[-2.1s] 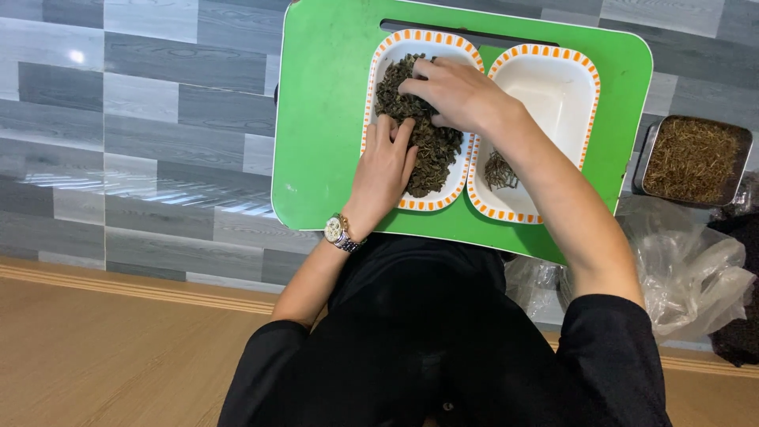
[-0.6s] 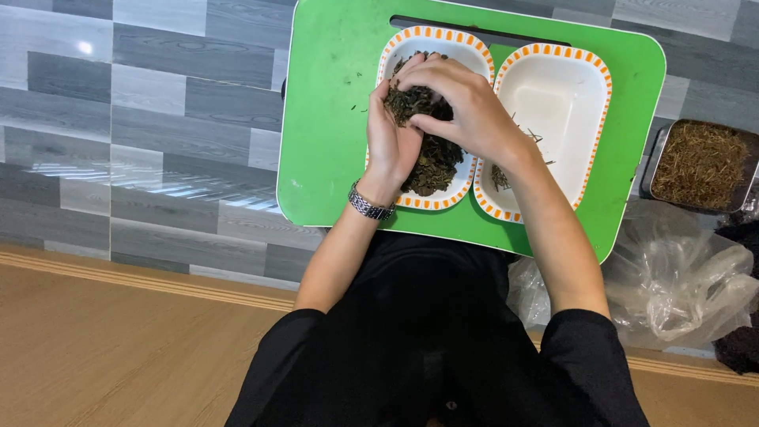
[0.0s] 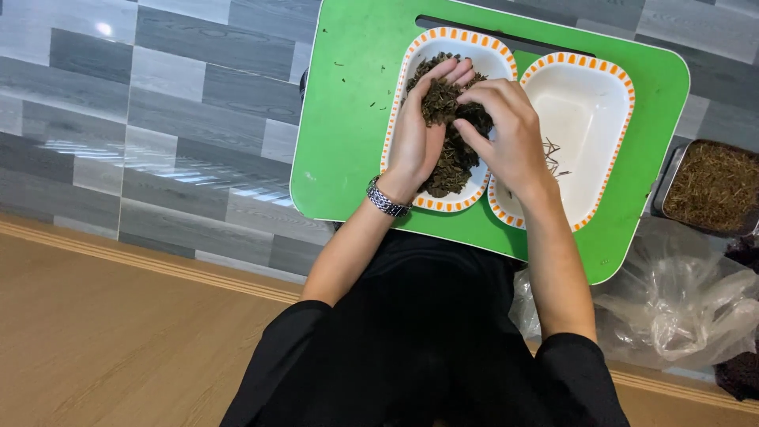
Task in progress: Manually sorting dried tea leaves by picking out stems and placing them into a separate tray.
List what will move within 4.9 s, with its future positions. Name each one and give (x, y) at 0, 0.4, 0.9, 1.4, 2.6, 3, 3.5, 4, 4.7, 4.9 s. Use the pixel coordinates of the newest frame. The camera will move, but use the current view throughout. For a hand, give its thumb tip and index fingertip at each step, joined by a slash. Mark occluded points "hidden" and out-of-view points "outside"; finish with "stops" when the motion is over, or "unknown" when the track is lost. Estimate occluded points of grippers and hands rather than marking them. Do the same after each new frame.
right hand: (457, 118)/(459, 100) (463, 109)/(467, 104) (458, 106)/(462, 103) (459, 108)/(462, 106) (468, 104)/(471, 104) (464, 110)/(468, 105) (471, 114)/(469, 106) (579, 142)/(576, 136) (455, 122)/(461, 121) (455, 123)/(459, 123)

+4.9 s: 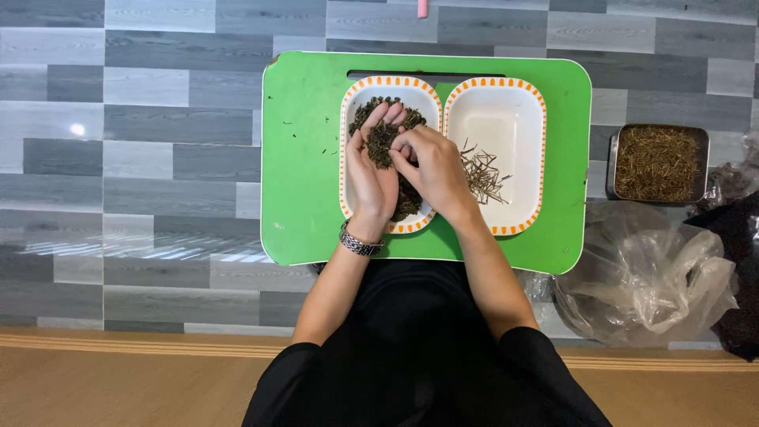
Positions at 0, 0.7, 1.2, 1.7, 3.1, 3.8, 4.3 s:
left hand: (357, 133)/(385, 106) (415, 156)/(416, 125) (360, 137)/(357, 138) (326, 151)/(317, 149) (334, 150)/(326, 152) (376, 175)/(372, 172) (335, 145)/(324, 136)
right hand: (392, 153)/(395, 152) (424, 153)/(427, 149) (435, 158)/(437, 159) (435, 164)/(437, 162) (436, 168)/(438, 166) (434, 146)/(441, 138) (413, 146)/(414, 143)

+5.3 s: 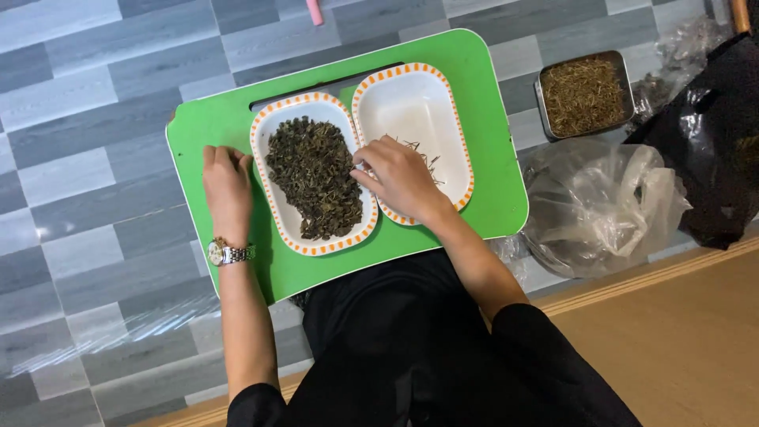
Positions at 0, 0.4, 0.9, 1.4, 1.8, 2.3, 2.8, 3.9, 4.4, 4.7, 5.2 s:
left hand: (251, 159)/(238, 161) (255, 147)/(250, 147) (282, 170)/(281, 167) (221, 175)/(206, 172) (223, 170)/(208, 172) (243, 166)/(231, 170) (227, 164)/(218, 159) (332, 199)/(328, 199) (309, 178)/(300, 174) (314, 183)/(304, 165) (317, 193)/(306, 173)
right hand: (356, 171)/(357, 165) (366, 172)/(367, 165) (363, 178)/(366, 170) (347, 177)/(350, 172) (352, 175)/(353, 169) (353, 176)/(355, 170) (357, 175)/(360, 169) (350, 187)/(350, 183) (337, 136)/(337, 132) (339, 120)/(336, 120) (341, 120)/(328, 119)

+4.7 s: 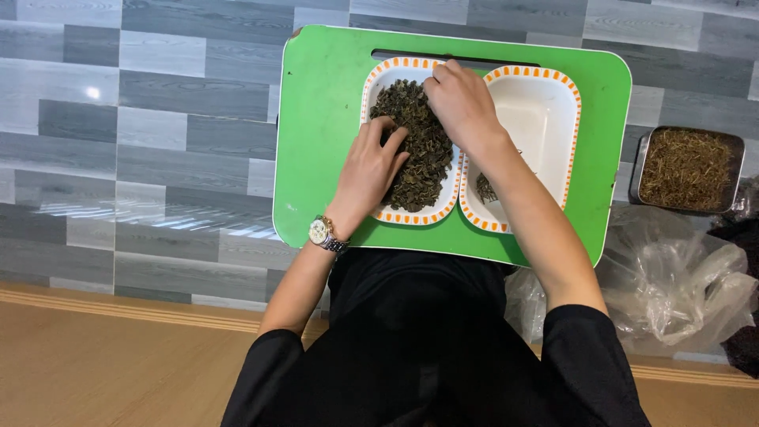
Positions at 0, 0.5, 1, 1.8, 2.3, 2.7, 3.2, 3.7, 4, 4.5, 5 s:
left hand: (405, 154)/(404, 132) (407, 164)/(404, 141) (407, 167)/(406, 146) (410, 169)/(409, 147) (376, 113)/(370, 109) (366, 97)/(370, 95) (379, 92)/(378, 94) (375, 99)/(384, 96) (360, 83)/(373, 76) (370, 93)/(383, 95) (382, 98)/(385, 97)
right hand: (443, 97)/(441, 97) (444, 98)/(432, 93) (437, 102)/(427, 99) (426, 105)/(429, 103) (464, 141)/(461, 135) (507, 163)/(506, 157) (505, 168)/(510, 164) (495, 170)/(497, 166) (492, 171)/(494, 166) stops

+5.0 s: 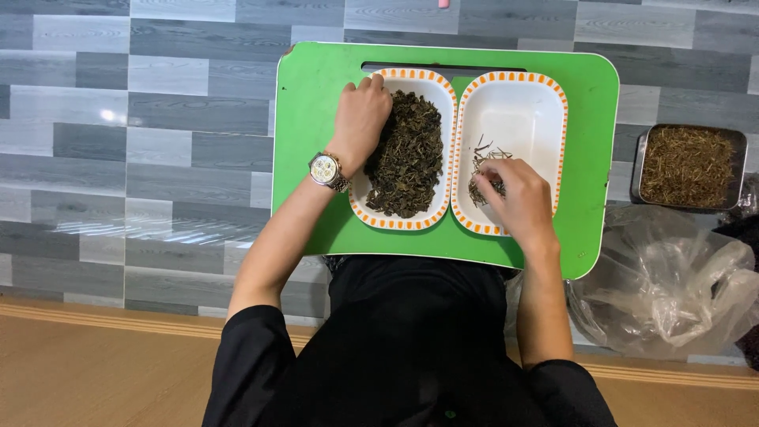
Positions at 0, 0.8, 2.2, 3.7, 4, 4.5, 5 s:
left hand: (374, 108)/(377, 107) (370, 98)/(375, 100) (401, 113)/(404, 112) (408, 93)/(397, 104) (409, 101)/(407, 106) (407, 114)/(412, 109) (407, 111)/(414, 108)
right hand: (478, 178)/(480, 170) (477, 179)/(479, 171) (468, 173)/(473, 167) (473, 134)/(469, 137) (501, 165)/(499, 167) (501, 178)/(504, 179) (491, 173)/(497, 172)

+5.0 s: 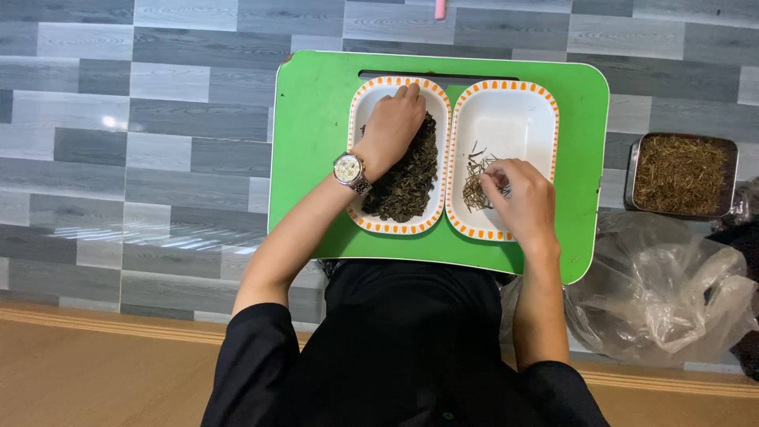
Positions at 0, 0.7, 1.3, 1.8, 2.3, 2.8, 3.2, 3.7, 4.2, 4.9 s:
tea leaf with thin stem: hidden (399, 123) (406, 140) (406, 143) (406, 141) (409, 144) (407, 147) (407, 149) (408, 146) hidden
left hand: (402, 117)/(409, 114) (394, 120)/(395, 118) (400, 141)/(405, 138) (398, 143)/(402, 139) (398, 142)/(400, 137) (402, 144)/(404, 138) (395, 143)/(397, 137) (397, 144)/(399, 140) stops
right hand: (485, 177)/(490, 176) (448, 156)/(450, 157) (405, 145)/(409, 139) (409, 148)/(409, 146) (408, 147)/(408, 148) (413, 146)/(414, 147) (418, 144)/(418, 147) (417, 148)/(417, 152) (413, 149)/(413, 152) (414, 152)/(415, 157)

